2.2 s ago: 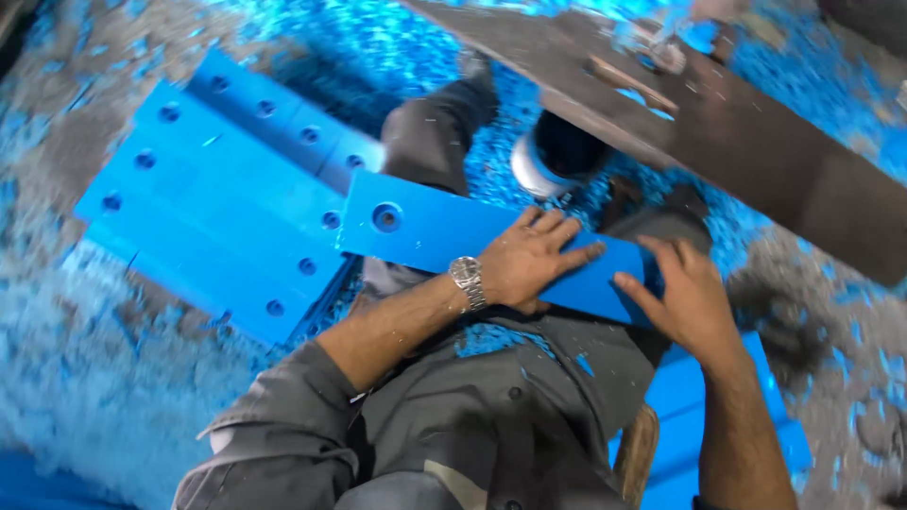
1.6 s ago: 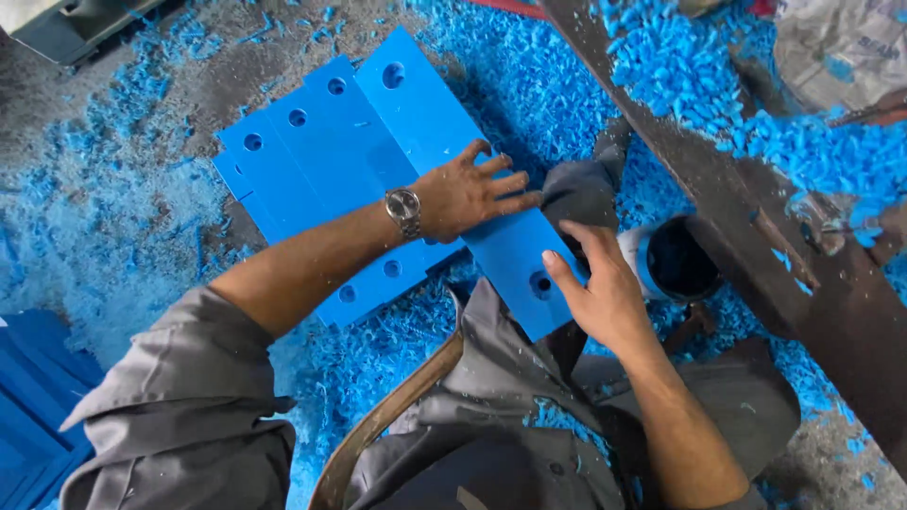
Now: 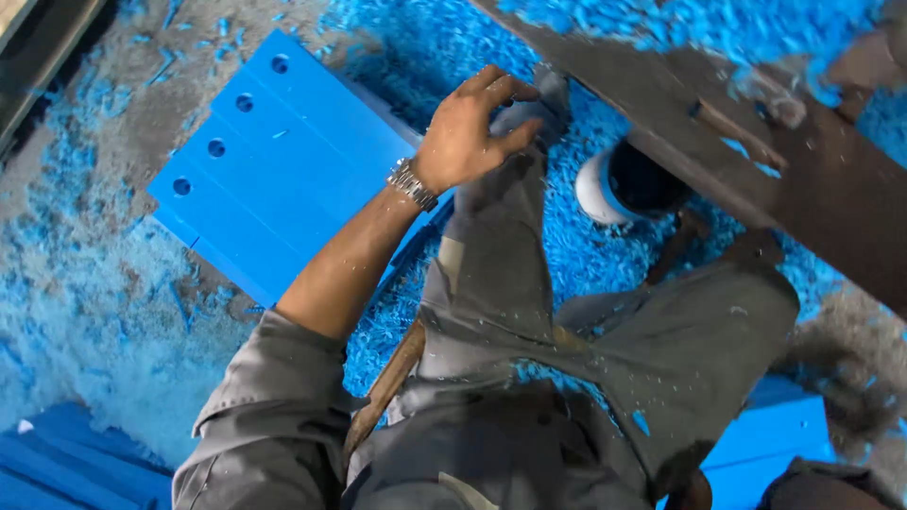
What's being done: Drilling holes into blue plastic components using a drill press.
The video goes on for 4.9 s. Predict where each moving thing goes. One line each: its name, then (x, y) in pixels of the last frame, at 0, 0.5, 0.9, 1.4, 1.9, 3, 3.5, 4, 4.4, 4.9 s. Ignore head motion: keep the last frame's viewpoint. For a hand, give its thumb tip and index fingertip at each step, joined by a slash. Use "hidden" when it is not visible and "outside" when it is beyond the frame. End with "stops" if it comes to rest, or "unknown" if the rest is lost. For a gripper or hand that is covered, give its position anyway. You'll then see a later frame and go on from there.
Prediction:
blue plastic plate with two holes: hidden (869, 461) (869, 461) (869, 461) (771, 425) (642, 202) (503, 125) (501, 130) (535, 76) (534, 69)
left hand: (532, 128)/(530, 93) (703, 242)/(712, 217) (774, 270)/(793, 241) (751, 373)/(799, 374) (722, 355)/(733, 341) (593, 260)/(687, 205) (522, 173)/(561, 92) (526, 179)/(567, 99) (559, 127)/(597, 40) (642, 76)/outside

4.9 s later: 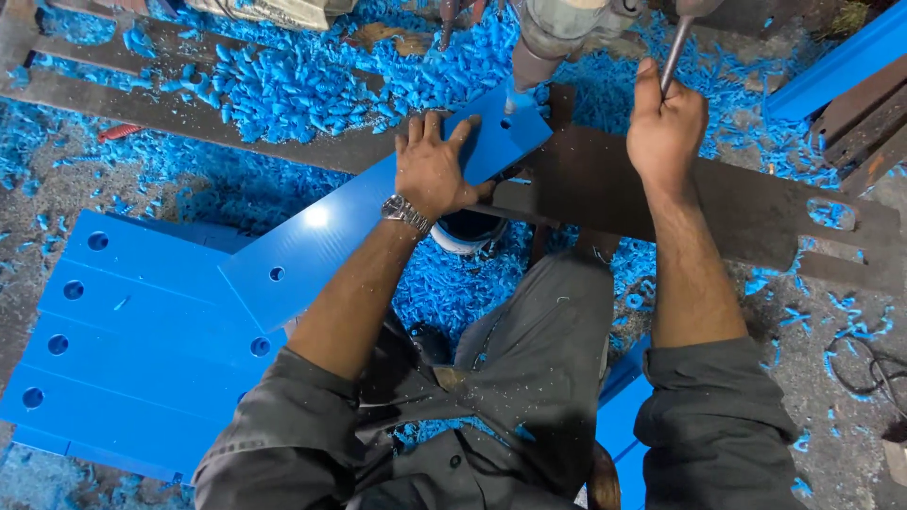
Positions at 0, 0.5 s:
left hand: (487, 190)/(474, 114) (494, 189)/(449, 111)
right hand: (646, 61)/(645, 115) (648, 51)/(641, 95)

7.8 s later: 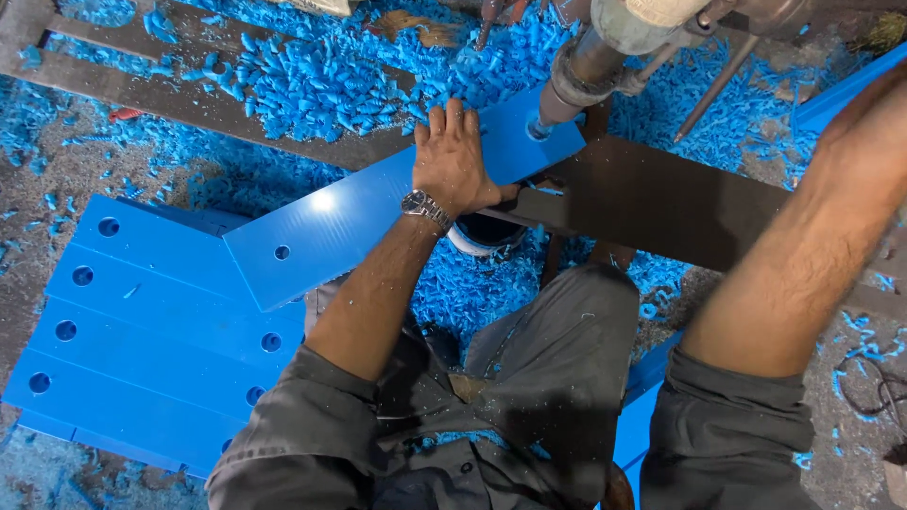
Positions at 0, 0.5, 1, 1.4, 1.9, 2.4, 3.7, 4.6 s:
drill press feed handle: hidden hidden (758, 27) (768, 20) (777, 12) hidden (799, 39) (808, 33)

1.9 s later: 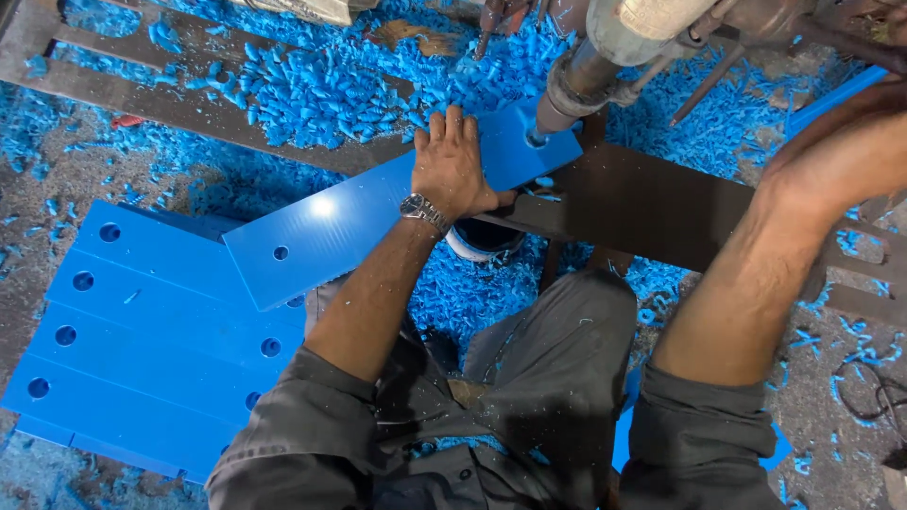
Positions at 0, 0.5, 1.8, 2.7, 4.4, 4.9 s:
blue plastic plate with two holes: (407, 197) (408, 202) (406, 195) (409, 190) (415, 199) (420, 249)
drill press feed handle: (772, 25) hidden (794, 52) (802, 46) hidden (750, 95)
left hand: (510, 204)/(466, 123) (511, 203)/(469, 125) (507, 206)/(470, 125) (508, 203)/(471, 122) (512, 208)/(472, 126) (518, 256)/(483, 179)

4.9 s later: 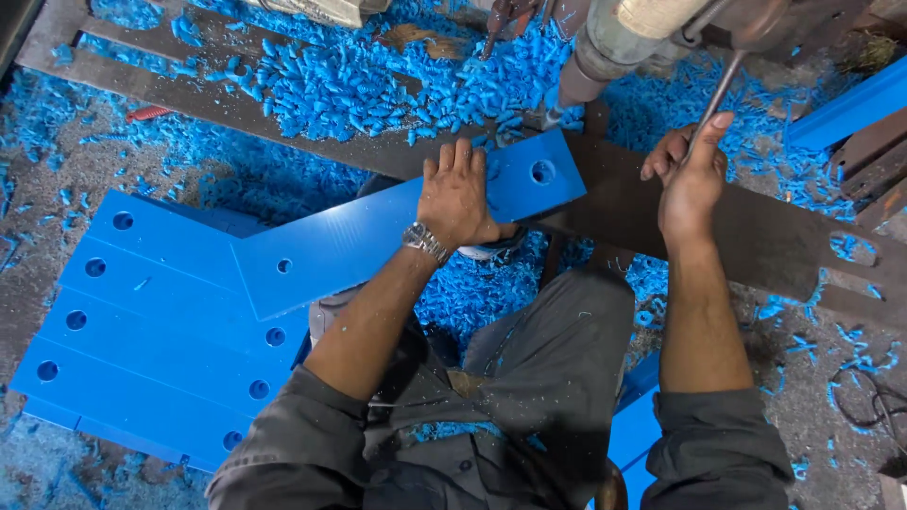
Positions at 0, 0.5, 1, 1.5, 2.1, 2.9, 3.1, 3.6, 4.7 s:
blue plastic plate with two holes: (412, 221) (441, 313) (450, 313) (455, 312) (465, 312) (467, 319) (469, 325) stops
drill press feed handle: (734, 68) (682, 103) hidden hidden hidden hidden hidden hidden hidden
left hand: (509, 228)/(475, 152) (525, 353)/(526, 268) (549, 293)/(526, 264) (542, 288)/(510, 267) (550, 287)/(516, 274) (555, 295)/(522, 280) (559, 307)/(532, 282) (559, 318)/(539, 281) (559, 319)/(540, 283)
right hand: (730, 118)/(684, 147) (641, 264)/(628, 271) (601, 348)/(600, 329) (598, 340)/(603, 329) (607, 334)/(615, 322) (624, 345)/(625, 326) (619, 347)/(619, 330) stops

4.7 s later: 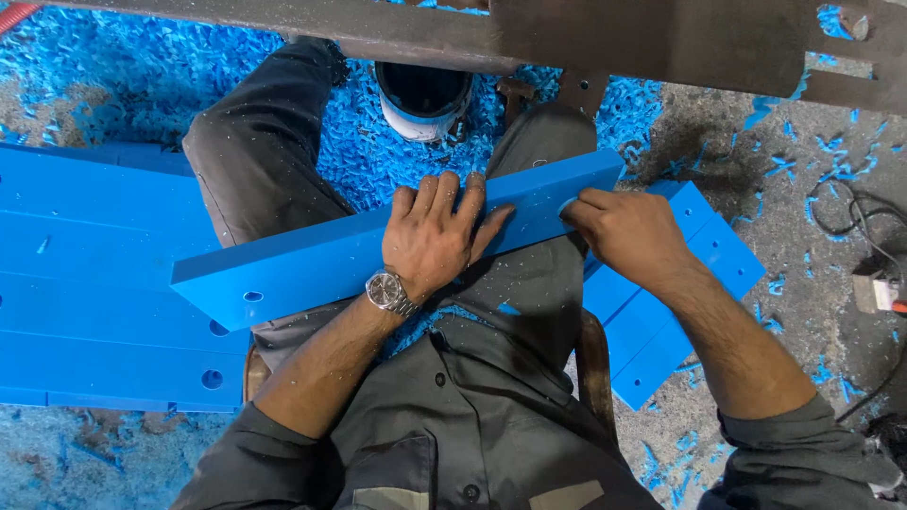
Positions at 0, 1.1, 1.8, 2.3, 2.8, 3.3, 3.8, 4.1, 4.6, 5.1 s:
blue plastic plate with two holes: (405, 244) (413, 242) (411, 242) (412, 240) (411, 235) (407, 225) (403, 227) (402, 222) (411, 216) (190, 130)
left hand: (504, 211)/(474, 174) (511, 210)/(482, 174) (508, 212)/(479, 173) (511, 208)/(481, 172) (507, 200)/(477, 166) (492, 179)/(460, 159) (492, 273)/(485, 207) (473, 322)/(462, 288) (419, 234)/(422, 221) (272, 196)/(278, 174)
right hand: (579, 229)/(571, 214) (564, 226)/(575, 218) (577, 222)/(580, 210) (580, 227)/(583, 218) (617, 203)/(625, 203) (583, 218)/(587, 199) (562, 200)/(568, 169) (551, 177)/(551, 157) (543, 136)/(544, 127) (466, 215)/(470, 181)

